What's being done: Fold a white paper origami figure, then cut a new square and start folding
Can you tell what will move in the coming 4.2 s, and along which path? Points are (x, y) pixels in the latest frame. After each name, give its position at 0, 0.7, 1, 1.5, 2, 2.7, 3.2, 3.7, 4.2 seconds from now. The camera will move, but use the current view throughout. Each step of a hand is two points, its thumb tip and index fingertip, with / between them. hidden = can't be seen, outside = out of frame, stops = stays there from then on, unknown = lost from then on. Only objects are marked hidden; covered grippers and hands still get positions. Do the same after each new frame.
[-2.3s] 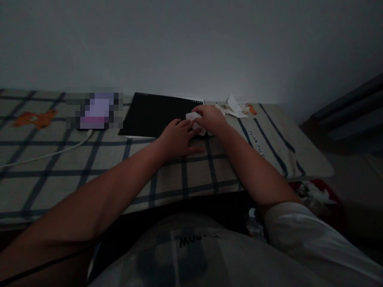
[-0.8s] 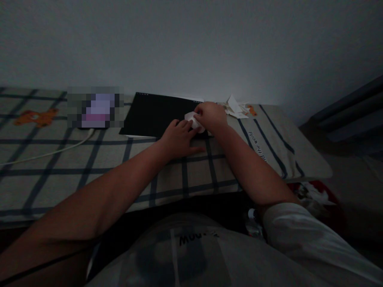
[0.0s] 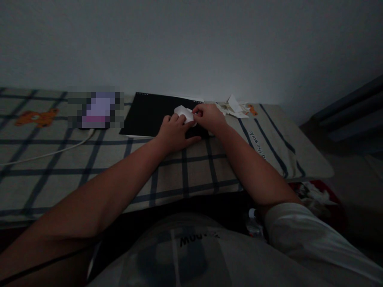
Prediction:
left hand: (200, 137)/(194, 124) (200, 138)/(194, 124) (194, 136)/(192, 125) (187, 136)/(190, 128) (185, 130)/(186, 128) (183, 131)/(187, 128) (184, 132)/(186, 129) (184, 131)/(187, 129) (185, 125)/(183, 127)
right hand: (196, 116)/(192, 114) (197, 113)/(193, 116) (196, 115)/(190, 115) (191, 120)/(184, 113) (189, 123)/(184, 115) (189, 124)/(183, 117) (188, 124)/(183, 119) (187, 124)/(183, 120) (187, 121)/(184, 120)

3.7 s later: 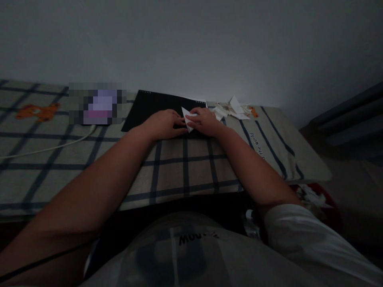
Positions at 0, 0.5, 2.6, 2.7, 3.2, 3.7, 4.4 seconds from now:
white folded origami paper: (188, 120) (187, 119) (180, 114) (180, 114) (181, 114) (183, 112) (184, 117)
left hand: (185, 130)/(188, 129) (187, 124)/(185, 126) (188, 130)/(188, 121) (188, 130)/(189, 121) (189, 131)/(190, 121) (188, 129)/(189, 122) (183, 124)/(184, 121)
right hand: (189, 124)/(185, 119) (189, 121)/(186, 120) (195, 121)/(190, 125) (196, 121)/(193, 125) (195, 121)/(193, 123) (195, 123)/(194, 127) (190, 126)/(185, 127)

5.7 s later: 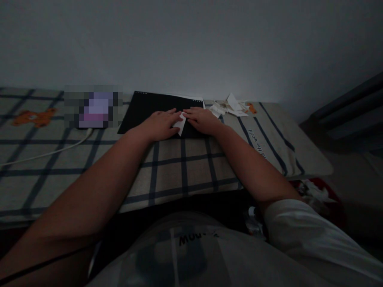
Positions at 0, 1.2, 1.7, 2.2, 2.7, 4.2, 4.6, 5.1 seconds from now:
right hand: (189, 120)/(179, 115) (193, 114)/(186, 112) (191, 114)/(183, 107) (189, 120)/(186, 122) (190, 121)/(187, 123) (194, 121)/(192, 124) stops

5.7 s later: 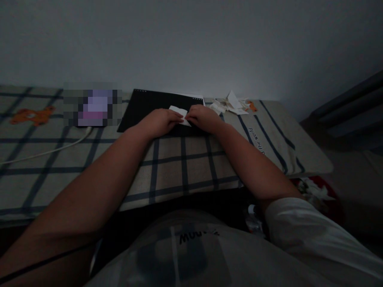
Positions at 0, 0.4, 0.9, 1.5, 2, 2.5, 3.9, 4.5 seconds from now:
left hand: (177, 122)/(185, 123) (178, 122)/(187, 124) (181, 124)/(186, 125) (183, 123)/(183, 122) (183, 122)/(182, 124) (183, 123)/(182, 123) (180, 124)/(182, 120) (176, 119)/(180, 114)

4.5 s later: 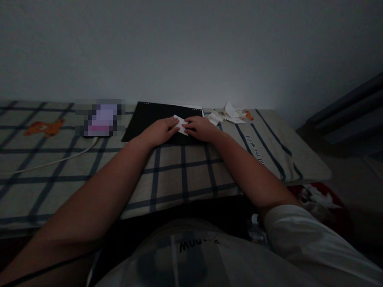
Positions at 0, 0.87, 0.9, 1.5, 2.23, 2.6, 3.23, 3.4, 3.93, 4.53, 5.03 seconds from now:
left hand: (178, 129)/(181, 124) (177, 130)/(177, 116) (177, 130)/(177, 115) (170, 119)/(171, 101) (178, 132)/(178, 126) (180, 132)/(178, 124) (179, 130)/(182, 119) (179, 127)/(180, 113) (180, 125)/(181, 113) (179, 125)/(182, 110) (179, 122)/(181, 110)
right hand: (186, 131)/(181, 127) (189, 124)/(187, 120) (189, 123)/(186, 120) (194, 119)/(188, 121) (186, 130)/(186, 126) (188, 129)/(185, 127) (189, 124)/(189, 127) (189, 123)/(188, 126) (188, 123)/(183, 124) stops

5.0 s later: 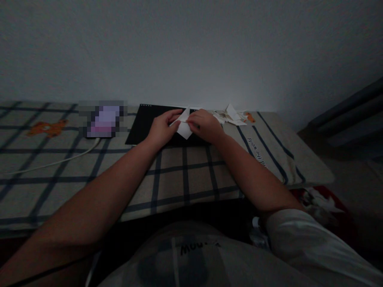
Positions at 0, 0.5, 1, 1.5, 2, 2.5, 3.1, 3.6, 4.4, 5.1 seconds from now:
left hand: (180, 123)/(182, 111) (181, 127)/(185, 111) (183, 131)/(187, 114) (183, 126)/(182, 112) (183, 125)/(182, 113) (186, 127)/(183, 113) (184, 129)/(181, 131) (184, 130)/(183, 131) (182, 126)/(180, 127) (182, 127)/(181, 127)

